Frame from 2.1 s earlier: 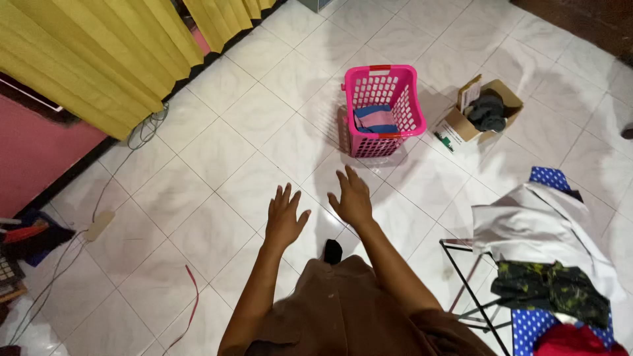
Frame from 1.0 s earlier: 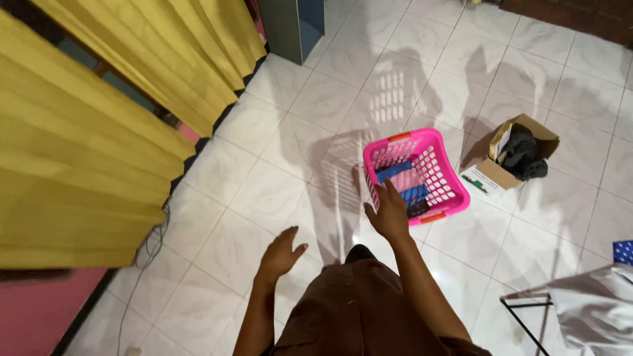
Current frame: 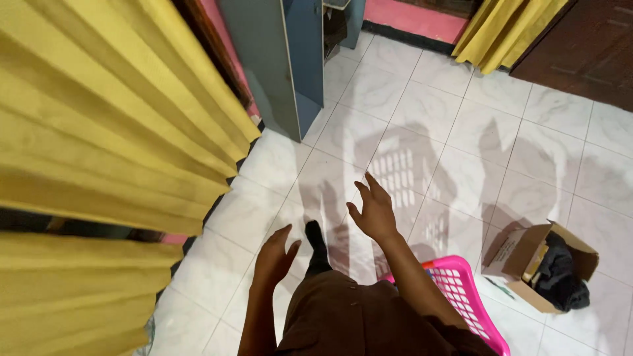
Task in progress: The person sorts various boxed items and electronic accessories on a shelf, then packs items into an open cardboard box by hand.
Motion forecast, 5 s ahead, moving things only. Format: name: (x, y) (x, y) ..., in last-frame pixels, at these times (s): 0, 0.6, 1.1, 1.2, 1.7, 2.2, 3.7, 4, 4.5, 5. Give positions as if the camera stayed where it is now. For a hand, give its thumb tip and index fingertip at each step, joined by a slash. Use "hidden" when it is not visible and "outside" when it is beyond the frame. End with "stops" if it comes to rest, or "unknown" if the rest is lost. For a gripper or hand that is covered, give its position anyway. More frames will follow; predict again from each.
left hand: (299, 242)/(290, 225) (308, 95)/(305, 81) outside outside outside outside outside outside outside outside
right hand: (349, 205)/(357, 182) (349, 80)/(361, 63) outside outside outside outside outside outside outside outside

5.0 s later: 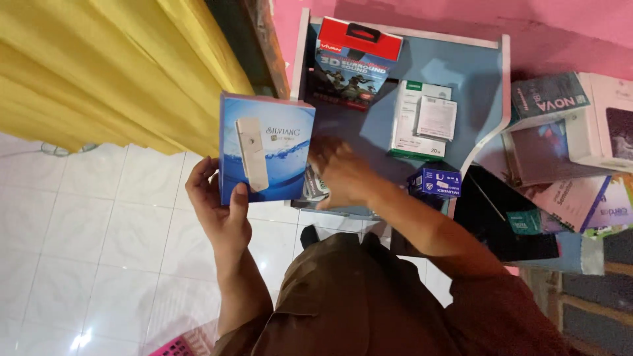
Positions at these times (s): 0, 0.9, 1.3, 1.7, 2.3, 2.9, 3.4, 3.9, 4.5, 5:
blue Silviang box: (265, 146) (327, 171) (340, 171) stops
bunch of packaged kitchen timers: (316, 185) (383, 200) (384, 198) (384, 192) (380, 200) (383, 203) (391, 203) (393, 199) (479, 160) (583, 178)
blue binder clip boxes: (436, 183) (436, 183) (436, 183) (436, 183) (436, 183) (436, 183) (436, 183) (436, 183) (417, 188) (436, 181)
left hand: (240, 185)/(207, 161) (315, 198)/(293, 186) (333, 194)/(312, 188) (369, 235)/(363, 221) (385, 247)/(369, 208) (404, 240)/(370, 213) (399, 227)/(368, 208) (403, 230)/(368, 206) (435, 202)/(408, 172) (448, 195)/(429, 173)
right hand: (320, 206)/(316, 150) (397, 216)/(386, 172) (402, 202)/(391, 180) (403, 212)/(389, 173) (402, 203)/(385, 179) (402, 227)/(370, 175) (410, 224)/(403, 183) (414, 223)/(379, 177) (507, 198)/(484, 126) (609, 189)/(601, 155)

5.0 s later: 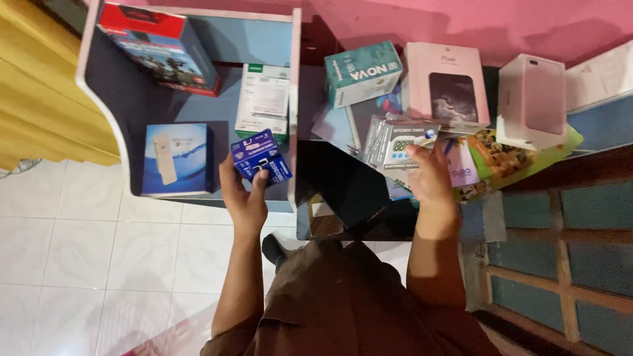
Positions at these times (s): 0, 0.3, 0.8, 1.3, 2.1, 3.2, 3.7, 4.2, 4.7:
bunch of packaged kitchen timers: (401, 144) (441, 129) (452, 90) stops
blue binder clip boxes: (260, 158) (351, 140) (387, 114) stops
white and green charger boxes: (263, 101) (263, 101) (263, 101) (263, 101) (259, 99) (249, 168) (243, 183) (207, 177) (204, 164)
small flat white box: (272, 97) (272, 97) (272, 97) (272, 97) (272, 97) (232, 133) (235, 151) (170, 162) (208, 149)
left hand: (264, 170)/(239, 149) (350, 137)/(333, 125) (383, 114)/(365, 115) (386, 150)/(373, 130) (258, 150)/(241, 122) (251, 208)/(223, 200) (249, 229)/(216, 206) (186, 211)/(175, 199) (182, 189)/(141, 172)
right hand: (411, 150)/(412, 121) (454, 140)/(459, 111) (462, 87)/(474, 76) (486, 85)/(514, 68) (255, 155)/(253, 121) (225, 153)/(237, 107) (231, 177)/(237, 120) (174, 182)/(169, 125) (205, 168)/(223, 121)

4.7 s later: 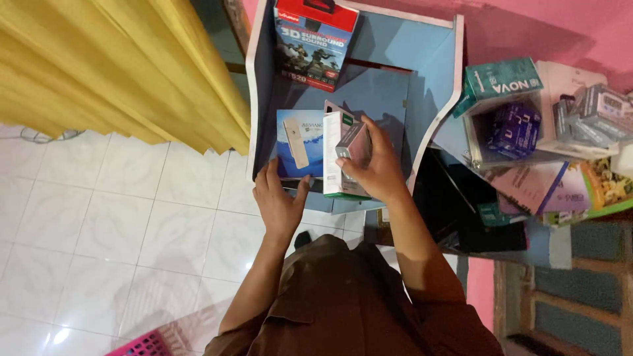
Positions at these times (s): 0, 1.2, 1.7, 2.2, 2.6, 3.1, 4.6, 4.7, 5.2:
blue Silviang box: (300, 143) (222, 171) (205, 171) (186, 163) (196, 152) (179, 148) (227, 156) (229, 154) (234, 160)
white and green charger boxes: (342, 156) (342, 156) (326, 161) (293, 169) (289, 163) (284, 109) (290, 112) stops
small flat white box: (354, 143) (382, 122) (379, 131) stops
left hand: (308, 180)/(275, 158) (220, 207)/(192, 194) (195, 209)/(175, 194) (172, 199)/(156, 184) (179, 185)/(165, 168) (167, 186)/(151, 170) (208, 189)/(194, 169) (210, 188)/(195, 168) (216, 194)/(201, 174)
right hand: (340, 162)/(363, 117) (361, 139)/(395, 99) (344, 151)/(315, 138) (301, 159)/(277, 143) (315, 174)/(286, 147) (290, 154)/(318, 98) (294, 148)/(302, 114) (296, 151)/(303, 115) (306, 91)/(336, 60)

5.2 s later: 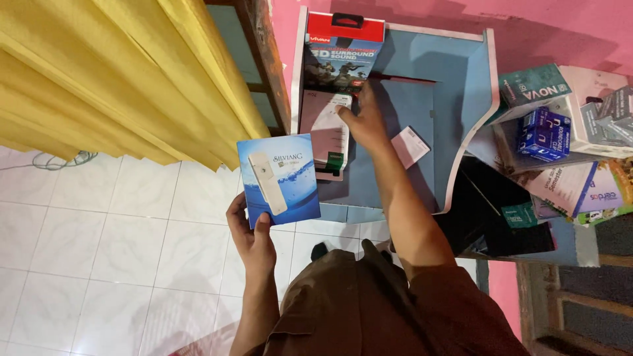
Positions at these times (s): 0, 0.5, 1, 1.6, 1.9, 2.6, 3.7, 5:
blue Silviang box: (279, 180) (321, 181) (390, 181) (420, 169) (433, 170) (407, 170) (333, 107) (329, 112)
small flat white box: (409, 147) (409, 147) (409, 147) (409, 147) (409, 147) (409, 147) (409, 143) outside
left hand: (264, 214)/(247, 195) (298, 212)/(283, 190) (366, 201)/(354, 185) (405, 203)/(382, 191) (485, 216)/(482, 201) (421, 195)/(384, 175) (377, 140)/(328, 117) (620, 216)/(628, 200)
right hand: (338, 108)/(364, 76) (385, 141)/(398, 114) (473, 160)/(480, 145) (546, 169)/(563, 153) (605, 178)/outside (503, 187)/(509, 176) (393, 162)/(420, 134) outside

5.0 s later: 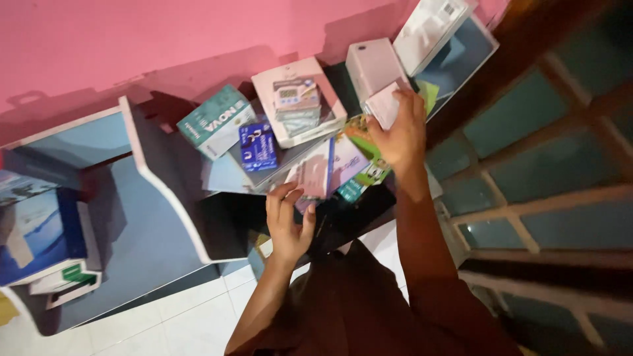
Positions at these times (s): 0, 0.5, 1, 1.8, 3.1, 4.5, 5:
bunch of packaged kitchen timers: (298, 106) (298, 106) (291, 107) (385, 69) (389, 76) stops
small flat white box: (387, 104) (390, 81) (390, 81) hidden hidden hidden hidden
white Pixel phone box: (296, 97) (296, 97) (296, 97) (299, 99) (201, 151) (87, 204) (81, 159)
left hand: (311, 204)/(301, 191) (307, 161)/(284, 140) (294, 154)/(282, 130) (324, 135)/(290, 108) (211, 209)/(138, 213) (135, 251)/(79, 238) (142, 199)/(98, 185)
right hand: (371, 118)/(395, 91) (311, 142)/(317, 74) (303, 136)/(293, 89) (377, 99)/(411, 47) (253, 177)/(248, 127) (111, 209)/(68, 179) (85, 140)/(73, 128)

